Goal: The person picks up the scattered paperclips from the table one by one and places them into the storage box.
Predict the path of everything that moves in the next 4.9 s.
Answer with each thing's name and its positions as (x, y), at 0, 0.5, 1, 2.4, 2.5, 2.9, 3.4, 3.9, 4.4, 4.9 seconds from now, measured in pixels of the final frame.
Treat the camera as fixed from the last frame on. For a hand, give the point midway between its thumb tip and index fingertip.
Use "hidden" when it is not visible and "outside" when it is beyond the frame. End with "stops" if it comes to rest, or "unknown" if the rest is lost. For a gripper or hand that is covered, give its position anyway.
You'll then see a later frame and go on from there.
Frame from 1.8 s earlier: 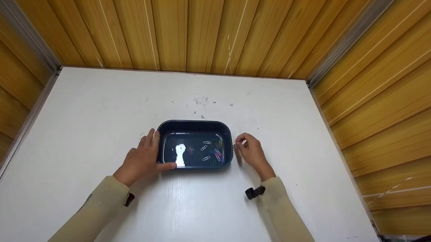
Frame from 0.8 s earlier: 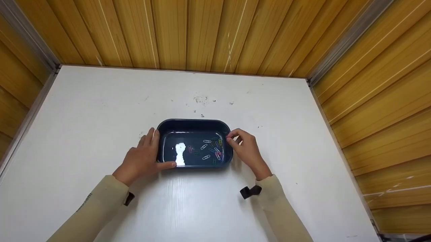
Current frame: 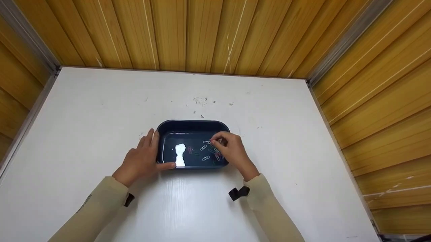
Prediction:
red paperclip: (211, 141) (204, 142) (201, 153) stops
red paperclip: (234, 146) (234, 146) (234, 146) (234, 146) (234, 146) (234, 146) (235, 146) (236, 138) (228, 136) (223, 137)
right hand: (215, 144) (209, 145) (214, 143) (238, 147) (238, 147) (239, 149) (239, 146) (240, 140) (232, 138) (228, 139)

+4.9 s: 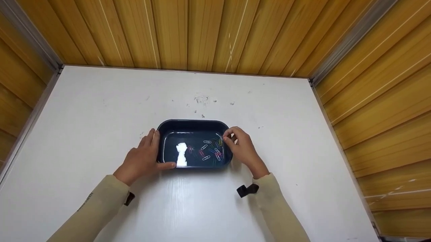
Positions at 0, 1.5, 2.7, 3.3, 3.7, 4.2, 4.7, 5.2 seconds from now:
red paperclip: (224, 137) (208, 145) stops
right hand: (228, 139) (228, 138) (238, 148) (238, 150) (238, 150) (238, 147) (239, 145) (239, 141)

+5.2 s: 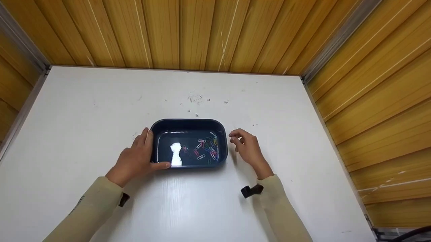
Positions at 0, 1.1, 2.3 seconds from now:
dark green paperclip: (230, 139) (224, 138) (210, 140)
right hand: (234, 139) (228, 139) (215, 144)

